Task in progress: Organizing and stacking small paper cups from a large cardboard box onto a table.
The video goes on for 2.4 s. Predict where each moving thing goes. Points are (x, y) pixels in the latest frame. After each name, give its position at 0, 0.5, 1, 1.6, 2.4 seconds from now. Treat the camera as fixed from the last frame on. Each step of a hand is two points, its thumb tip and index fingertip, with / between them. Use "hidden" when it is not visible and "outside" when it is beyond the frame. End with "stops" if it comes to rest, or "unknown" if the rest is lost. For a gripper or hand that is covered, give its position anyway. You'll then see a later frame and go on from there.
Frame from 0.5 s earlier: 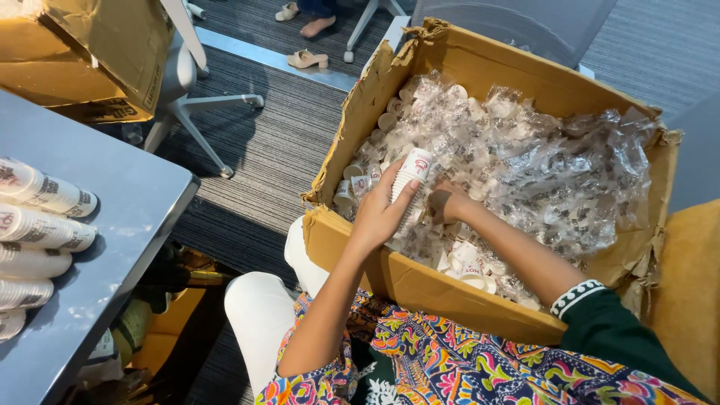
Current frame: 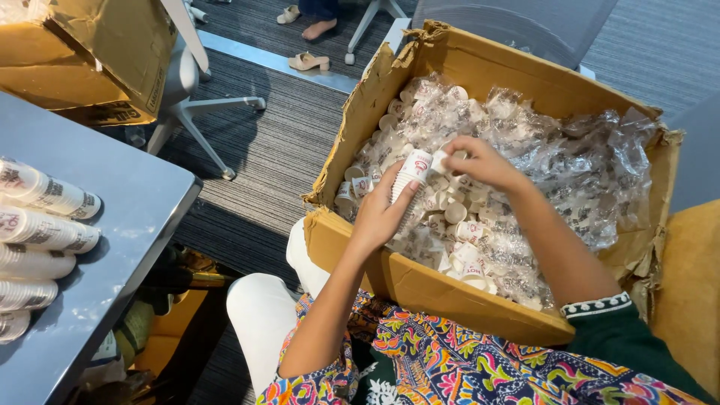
stack of white paper cups: (409, 186) (418, 182) (425, 184) (429, 195) (419, 181)
small white paper cup with red print: hidden (472, 146) (462, 164) (453, 179) hidden
small white paper cup with red print: hidden hidden (431, 149) (447, 144) (441, 141)
left hand: (414, 184)/(405, 161) (422, 189)/(412, 164) (427, 195)/(425, 166) (434, 204)/(430, 173) (419, 190)/(412, 166)
right hand: (443, 162)/(446, 167) (486, 120)/(459, 134) (445, 145)/(436, 153) (470, 120)/(449, 135) (448, 159)/(445, 131)

